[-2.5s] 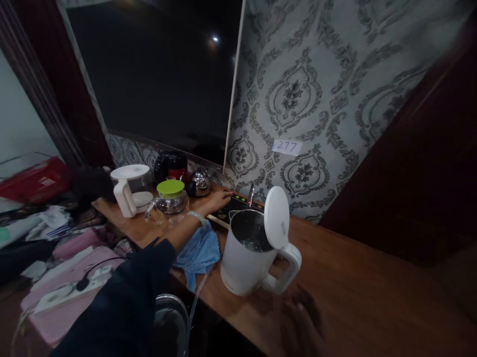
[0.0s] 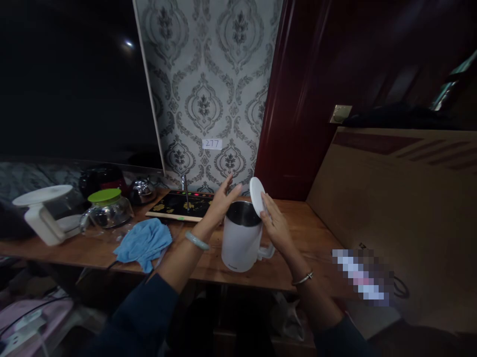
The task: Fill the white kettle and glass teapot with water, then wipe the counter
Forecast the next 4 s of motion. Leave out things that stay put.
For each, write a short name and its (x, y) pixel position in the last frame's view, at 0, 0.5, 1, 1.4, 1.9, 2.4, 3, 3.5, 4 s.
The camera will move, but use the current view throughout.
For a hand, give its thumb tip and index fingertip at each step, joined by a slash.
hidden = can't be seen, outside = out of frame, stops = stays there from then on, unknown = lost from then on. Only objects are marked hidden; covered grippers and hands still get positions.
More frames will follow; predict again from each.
blue cloth: (144, 243) (144, 243) (144, 243) (144, 243) (144, 243) (144, 243) (144, 243) (143, 246) (149, 230)
left hand: (240, 185)/(234, 174) (246, 183)/(243, 170) (231, 195)/(229, 190) (230, 201)/(224, 195) (229, 206)/(227, 202) (220, 210)/(228, 215) (236, 266)/(230, 243) (166, 241)/(154, 226) (145, 234)/(143, 226)
right hand: (260, 211)/(260, 193) (262, 217)/(259, 201) (266, 217)/(261, 207) (268, 217)/(262, 208) (271, 216)/(265, 208) (270, 233)/(270, 224) (265, 258)/(263, 260) (274, 260)/(270, 258) (277, 259)/(271, 255)

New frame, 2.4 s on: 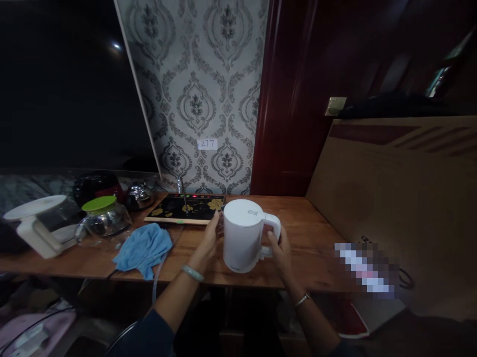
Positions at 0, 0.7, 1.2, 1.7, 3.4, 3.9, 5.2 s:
blue cloth: (144, 248) (144, 248) (144, 251) (148, 235) (153, 252) (187, 253) (150, 241)
left hand: (218, 212)/(227, 215) (236, 267)/(230, 244) (165, 246)/(152, 232) (143, 240)/(140, 232) (143, 260)/(146, 250) (173, 260)/(174, 249) (241, 262)/(224, 237)
right hand: (269, 232)/(270, 222) (266, 257)/(265, 259) (275, 258)/(271, 256) (278, 258)/(272, 253) (274, 259)/(272, 256) (274, 257)/(271, 254) (263, 241)/(265, 241)

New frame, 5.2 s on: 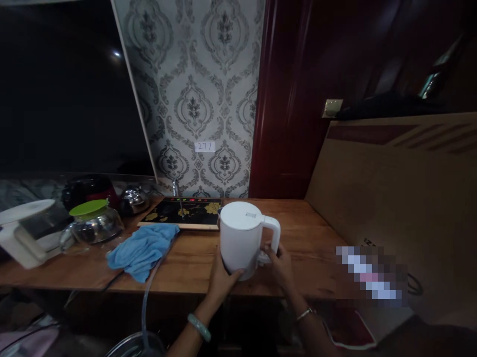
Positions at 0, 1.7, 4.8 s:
white electric kettle: (241, 241) (283, 204) (298, 186)
right hand: (263, 245)/(264, 245) (285, 241)/(277, 226) (287, 205)/(287, 194)

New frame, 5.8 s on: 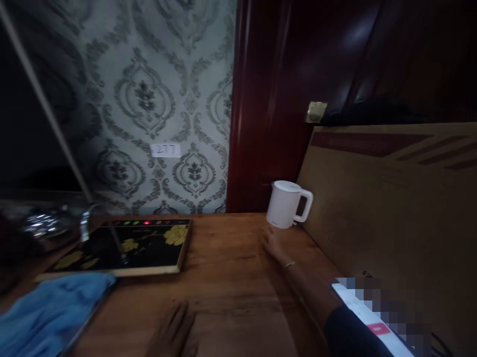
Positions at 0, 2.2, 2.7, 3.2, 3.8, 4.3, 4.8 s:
green teapot lid: hidden hidden hidden hidden (92, 330) (103, 312) (111, 328)

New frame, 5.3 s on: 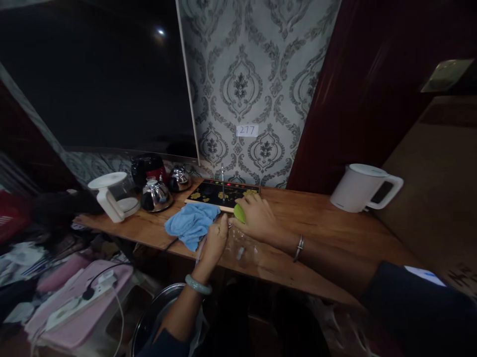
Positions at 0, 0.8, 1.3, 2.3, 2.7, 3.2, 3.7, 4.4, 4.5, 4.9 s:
glass teapot: (244, 241) (246, 235) (249, 234) (245, 236) (245, 236) (245, 236) (246, 228) (237, 222) (236, 220) (230, 214)
green teapot lid: (241, 212) (276, 195) (286, 234) (284, 269) (212, 279) (150, 224) (155, 218) stops
left hand: (229, 216)/(225, 235) (227, 216)/(221, 235) (225, 213)/(222, 237) (226, 231)/(223, 232) (206, 263)/(208, 258) (149, 217)/(146, 220) (156, 217)/(151, 214) (174, 213)/(171, 205) (193, 213)/(190, 203) (227, 206)/(225, 194)
right hand: (230, 220)/(235, 206) (285, 192)/(276, 183) (294, 225)/(286, 228) (288, 258)/(284, 250) (218, 275)/(213, 257) (237, 265)/(235, 249) (224, 249)/(229, 229) (254, 220)/(252, 230) (254, 216)/(252, 227) (248, 204)/(248, 218)

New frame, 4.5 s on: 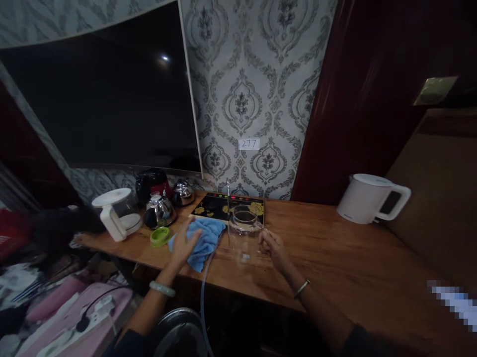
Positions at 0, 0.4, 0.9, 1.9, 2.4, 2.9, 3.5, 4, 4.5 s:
glass teapot: (244, 237) (238, 231) (235, 231) (232, 229) (233, 229) (233, 229) (233, 233) stops
left hand: (199, 230)/(195, 219) (234, 222)/(231, 209) (233, 219)/(228, 207) (232, 217)/(225, 206) (236, 230)/(222, 208) (234, 232)/(222, 208) (214, 201)/(221, 198) unknown
right hand: (262, 232)/(261, 244) (256, 219)/(256, 233) (251, 214)/(250, 227) (250, 212)/(248, 222) (264, 241)/(260, 243) (262, 243)/(259, 245) (263, 246)/(260, 249) stops

